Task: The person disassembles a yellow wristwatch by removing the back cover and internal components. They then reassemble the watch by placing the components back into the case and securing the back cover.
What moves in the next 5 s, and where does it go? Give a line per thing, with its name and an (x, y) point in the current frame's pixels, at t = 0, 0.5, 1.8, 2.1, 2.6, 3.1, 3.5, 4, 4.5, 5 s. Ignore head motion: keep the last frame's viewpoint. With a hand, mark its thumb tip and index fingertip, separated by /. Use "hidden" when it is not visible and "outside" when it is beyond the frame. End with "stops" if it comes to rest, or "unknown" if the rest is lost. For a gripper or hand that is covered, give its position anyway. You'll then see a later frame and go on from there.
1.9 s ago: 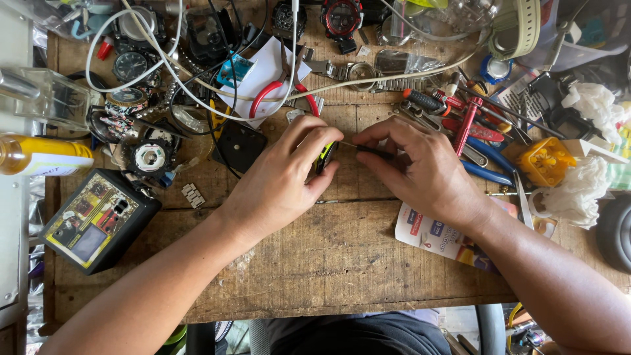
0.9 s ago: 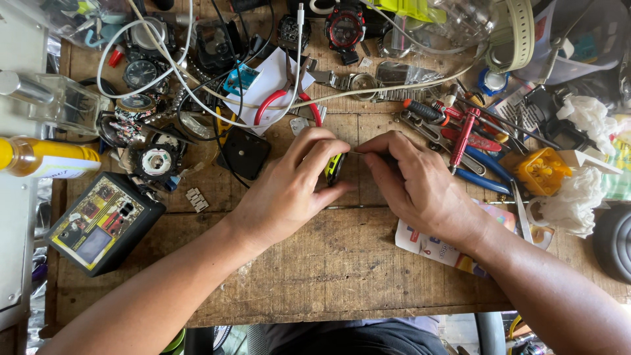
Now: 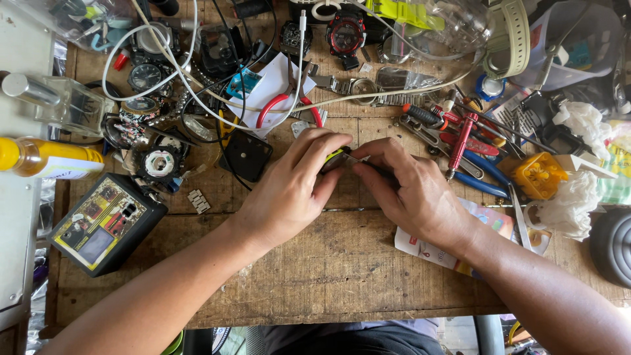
yellow and black watch case: (335, 160) (333, 164) (327, 150) (328, 150) (326, 150) (328, 154) stops
small black screwdriver: (377, 168) (372, 161) (366, 156) (369, 159) (367, 159) (380, 163) (378, 168) (371, 165) stops
left hand: (337, 171)/(348, 140) (341, 177)/(340, 148) (338, 160)/(341, 127) (337, 160)/(341, 129) (333, 158)/(334, 122) (336, 161)/(337, 127) stops
right hand: (361, 172)/(359, 152) (371, 170)/(358, 157) (366, 168)/(365, 148) (371, 171)/(368, 155) (369, 171)/(367, 153) (379, 170)/(379, 160) (373, 176)/(379, 161) (366, 167)/(378, 170) stops

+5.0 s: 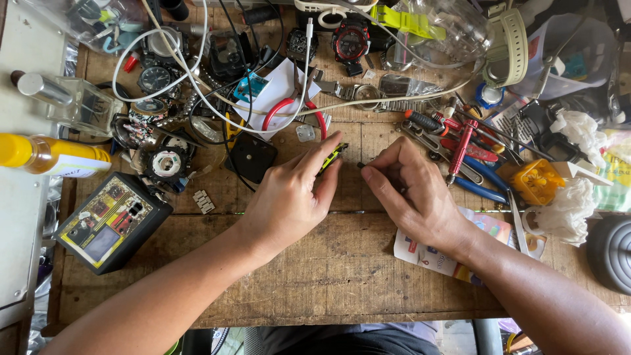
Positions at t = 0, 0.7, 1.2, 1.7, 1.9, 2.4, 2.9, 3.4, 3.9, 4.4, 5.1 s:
yellow and black watch case: (331, 159) (337, 159) (346, 175) (345, 175) (348, 173) (356, 177) (357, 183) stops
small black screwdriver: (375, 171) (380, 171) (388, 178) (389, 179) (390, 179) (390, 181) (391, 181) (391, 179) (386, 176) stops
left hand: (337, 167)/(342, 136) (341, 171)/(346, 137) (349, 191)/(354, 160) (345, 192)/(353, 159) (347, 191)/(355, 156) (352, 200)/(360, 158) (355, 201)/(361, 158) (353, 203)/(353, 152) (352, 201)/(359, 156) (355, 208)/(359, 150) (356, 203)/(360, 149)
right hand: (368, 173)/(379, 174) (374, 174)/(377, 167) (362, 181)/(376, 171) (360, 184)/(364, 173) (358, 180)/(363, 176) (363, 181)/(367, 179) (366, 182)/(369, 177) (361, 179)/(366, 172) (361, 183)/(369, 175) (362, 181)/(370, 173) (363, 179)/(369, 169)

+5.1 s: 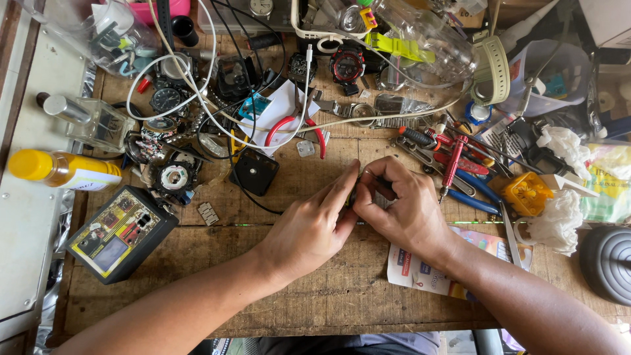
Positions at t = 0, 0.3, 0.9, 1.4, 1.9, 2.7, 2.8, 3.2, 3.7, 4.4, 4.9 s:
yellow and black watch case: (352, 196) (353, 195) (352, 194) (348, 194) (349, 196) (354, 184) (355, 184) (358, 186) stops
left hand: (355, 215)/(358, 163) (355, 218)/(360, 167) (348, 214)/(358, 163) (349, 214)/(358, 170) (349, 217)/(358, 171) (359, 206)/(361, 163) (359, 203)/(360, 159) (373, 213)/(366, 170) (368, 210)/(363, 161) (364, 214)/(368, 168) (367, 215)/(364, 170)

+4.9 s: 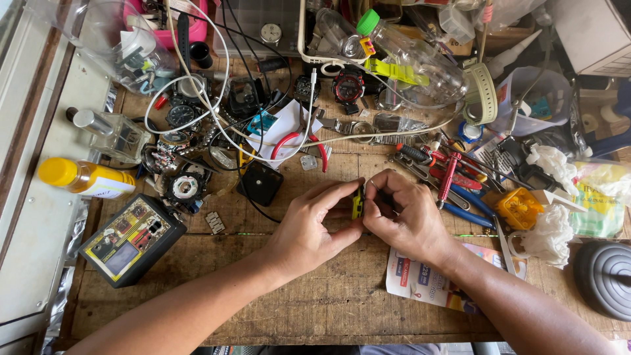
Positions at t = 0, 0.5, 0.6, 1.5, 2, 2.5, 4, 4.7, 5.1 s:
yellow and black watch case: (359, 202) (360, 205) (361, 205) (358, 202) (361, 207) (361, 206) (322, 174) (313, 171) (315, 172)
left hand: (367, 226)/(364, 184) (368, 229)/(364, 186) (368, 230)/(366, 189) (366, 221)/(364, 180) (368, 228)/(370, 186) (368, 230)/(369, 187) (322, 185)/(333, 150) (316, 188)/(324, 140) (318, 192)/(326, 135)
right hand: (368, 205)/(368, 202) (372, 207)/(372, 203) (372, 209)/(373, 205) (369, 207)/(370, 200) (373, 211)/(374, 205) (376, 210)/(373, 205) (371, 200)/(372, 190) (359, 203)/(358, 183) (355, 211)/(353, 182)

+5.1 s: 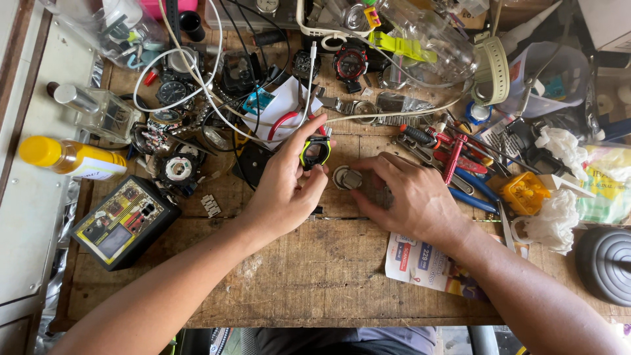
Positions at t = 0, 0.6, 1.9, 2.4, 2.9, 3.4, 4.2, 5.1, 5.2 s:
yellow and black watch case: (314, 153) (319, 153) (321, 163) (324, 166) (323, 166) (322, 168) (324, 165) (328, 170) (327, 170)
round silver watch module: (351, 178) (355, 173) (363, 178) (361, 179) (359, 179) (360, 179) (359, 190) (363, 187) (365, 185)
left hand: (317, 174)/(326, 112) (349, 186)/(357, 159) (357, 195)/(352, 177) (358, 201)/(362, 164) (355, 195)/(361, 166) (357, 193)/(362, 167) (360, 203)/(359, 178) (358, 195)/(362, 182) (357, 191)/(365, 174)
right hand: (355, 194)/(354, 164) (367, 188)/(364, 166) (360, 192)/(371, 170) (359, 193)/(366, 179) (361, 196)/(366, 181) (363, 195)/(365, 182) (368, 191)/(356, 174) (362, 196)/(364, 170) (364, 195)/(367, 169)

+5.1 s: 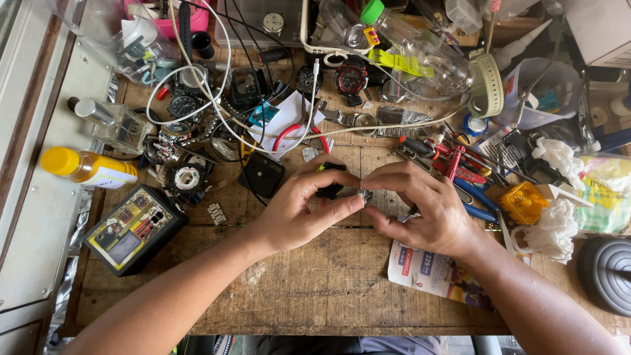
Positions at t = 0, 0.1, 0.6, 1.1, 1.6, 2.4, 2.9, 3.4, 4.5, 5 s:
yellow and black watch case: (330, 178) (330, 179) (329, 173) (335, 176) (346, 177) (350, 173) (349, 172) (351, 172) (350, 179) (353, 180)
round silver watch module: (364, 195) (366, 193) (375, 175) (373, 173) (374, 172) (375, 177) (376, 170) (381, 165) (367, 183) (370, 182)
left hand: (359, 202)/(363, 190) (359, 199)/(365, 183) (329, 181)/(341, 131) (333, 197)/(343, 138) (348, 198)/(351, 140) (350, 196)/(353, 148) (347, 193)/(354, 145) (347, 194)/(352, 147) (342, 205)/(347, 132) (356, 206)/(362, 140)
right hand: (364, 204)/(365, 179) (366, 203)/(367, 178) (373, 187)/(380, 165) (368, 184)/(379, 166) (373, 184)/(379, 155) (374, 184)/(371, 164) (374, 180)/(382, 154) (378, 179)/(385, 152) (367, 192)/(367, 163) (371, 200)/(372, 169)

